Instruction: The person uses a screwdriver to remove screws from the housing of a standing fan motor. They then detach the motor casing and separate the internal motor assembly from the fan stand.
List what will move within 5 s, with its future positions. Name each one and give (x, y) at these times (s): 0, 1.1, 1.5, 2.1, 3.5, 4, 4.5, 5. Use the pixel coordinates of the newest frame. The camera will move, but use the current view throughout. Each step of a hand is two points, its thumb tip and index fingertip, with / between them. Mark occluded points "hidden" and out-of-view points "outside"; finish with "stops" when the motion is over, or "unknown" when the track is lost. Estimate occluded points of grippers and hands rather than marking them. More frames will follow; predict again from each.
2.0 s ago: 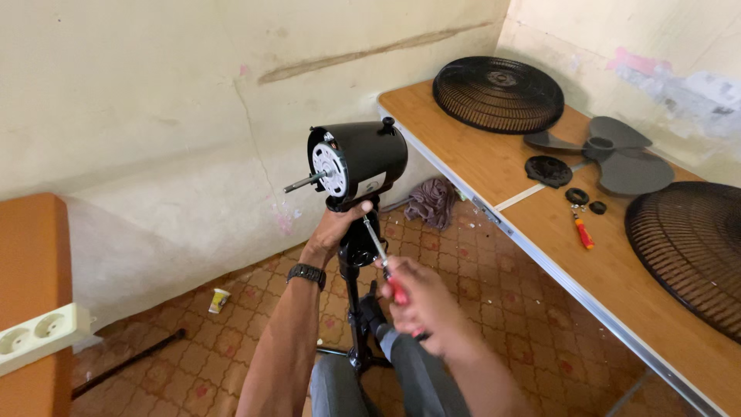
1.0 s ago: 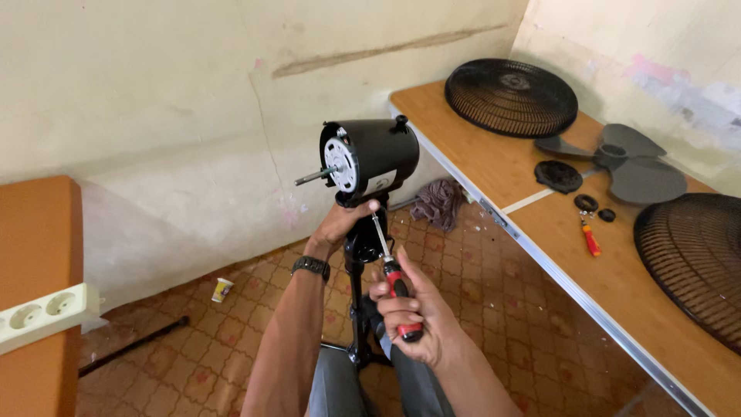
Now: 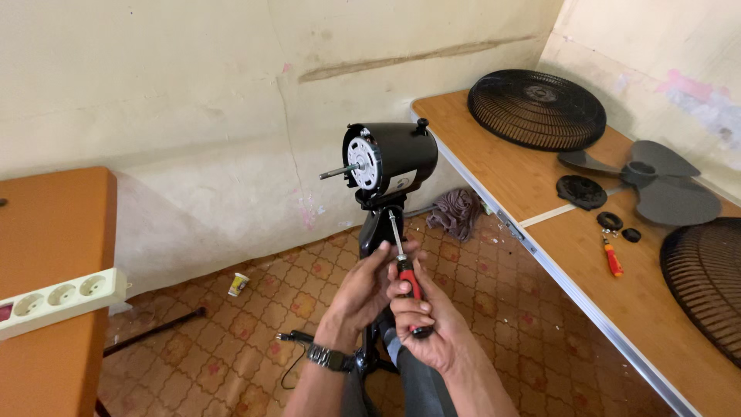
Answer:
left hand: (380, 246)/(411, 249) (389, 247)/(413, 251) (400, 244)/(405, 257) (399, 248)/(401, 258) (396, 256)/(406, 264) (396, 253)/(400, 263) (390, 248)/(400, 265) (393, 247)/(400, 263)
right hand: (420, 263)/(393, 271) (426, 275)/(405, 269) (407, 293)/(413, 294) (399, 287)/(411, 285) (405, 287)/(415, 287) (409, 280)/(409, 288) (412, 277)/(397, 291) (417, 274)/(392, 284)

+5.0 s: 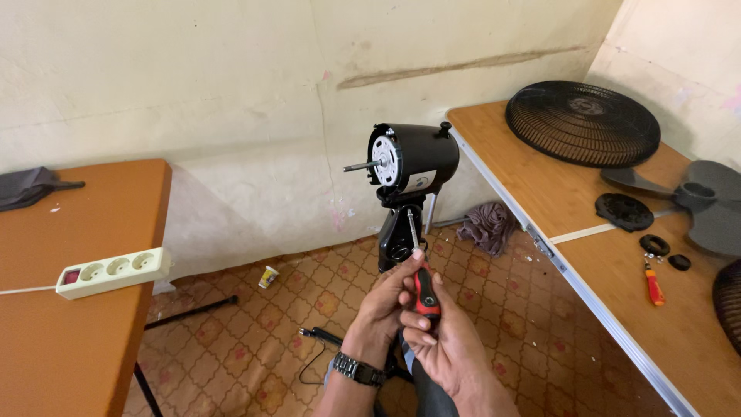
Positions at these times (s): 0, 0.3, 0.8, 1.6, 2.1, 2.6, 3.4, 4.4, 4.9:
left hand: (416, 250)/(421, 266) (406, 255)/(432, 269) (423, 256)/(424, 269) (416, 255)/(427, 272) (409, 256)/(430, 274) (416, 251)/(429, 271) (409, 258)/(435, 273) (404, 262)/(428, 277) (411, 250)/(422, 270)
right hand: (438, 277)/(412, 285) (436, 284)/(421, 288) (433, 286)/(421, 294) (438, 282)/(405, 299) (440, 281)/(408, 295) (440, 282)/(407, 299) (435, 280)/(410, 298) (438, 275)/(411, 294) (434, 275)/(406, 293)

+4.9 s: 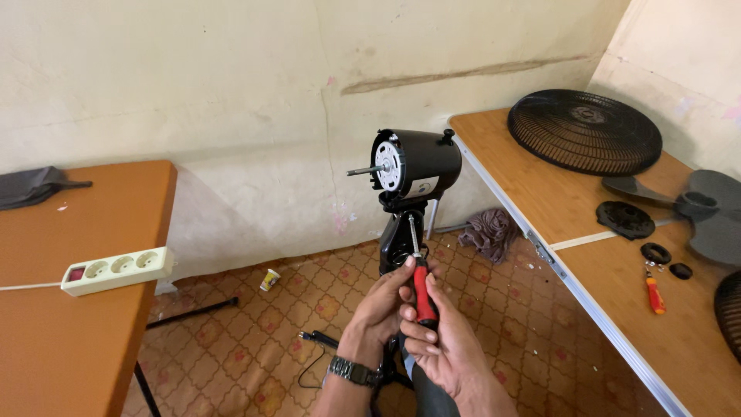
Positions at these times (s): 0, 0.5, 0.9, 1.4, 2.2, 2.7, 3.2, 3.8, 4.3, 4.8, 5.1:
left hand: (411, 254)/(421, 274) (415, 252)/(418, 272) (409, 254)/(418, 271) (397, 264)/(424, 276) (414, 250)/(415, 269) (412, 250)/(407, 278) (406, 256)/(404, 283) (410, 251)/(403, 279) (406, 253)/(403, 282) (411, 254)/(412, 277) (413, 253)/(413, 279)
right hand: (433, 279)/(406, 297) (434, 275)/(404, 291) (434, 273)/(404, 290) (434, 273)/(406, 286) (433, 271)/(405, 286) (431, 270)/(407, 284) (434, 269)/(406, 281) stops

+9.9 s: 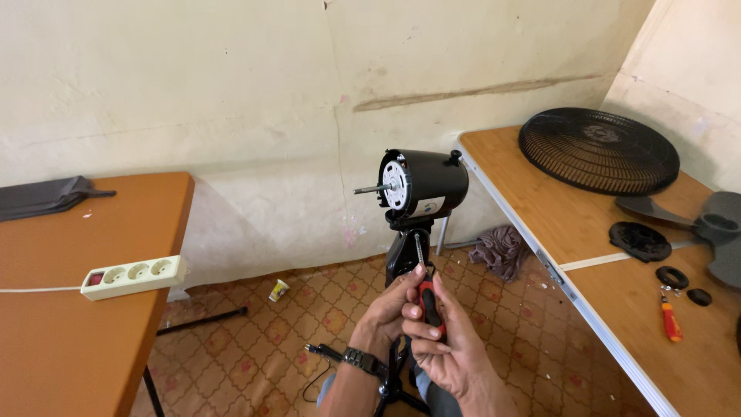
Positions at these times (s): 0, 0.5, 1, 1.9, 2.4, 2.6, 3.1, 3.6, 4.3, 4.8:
left hand: (419, 260)/(423, 282) (419, 265)/(424, 283) (426, 263)/(432, 280) (379, 243)/(386, 260) (440, 213)/(411, 146) (431, 209)/(398, 152) (435, 215)/(394, 158) (438, 216)/(397, 145) (408, 195)/(363, 155) (416, 187)/(371, 150)

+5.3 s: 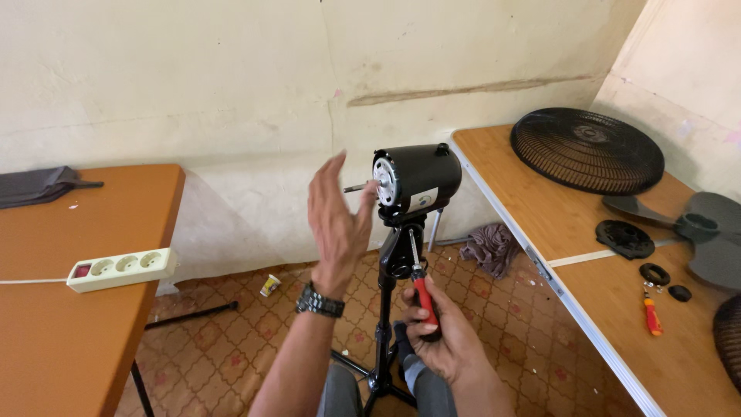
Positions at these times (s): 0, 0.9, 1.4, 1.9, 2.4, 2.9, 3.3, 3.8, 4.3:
black standing fan motor head: (417, 180) (432, 180) (412, 180) (414, 181) (416, 178) (416, 178) (416, 178) (416, 178) (421, 182)
left hand: (375, 181)/(340, 152) (391, 218)/(384, 177) (385, 227)/(361, 190) (379, 231)/(355, 194) (414, 266)/(422, 284) (416, 258)/(423, 276) (406, 254)/(415, 273) (407, 257)/(423, 277) (378, 204)/(378, 198)
right hand: (432, 279)/(416, 292) (436, 279)/(422, 291) (434, 283)/(422, 293) (432, 281)/(416, 297) (429, 279)/(415, 282) (424, 288)/(404, 301) (425, 289)/(393, 294) (426, 286)/(397, 294) (428, 288)/(403, 298)

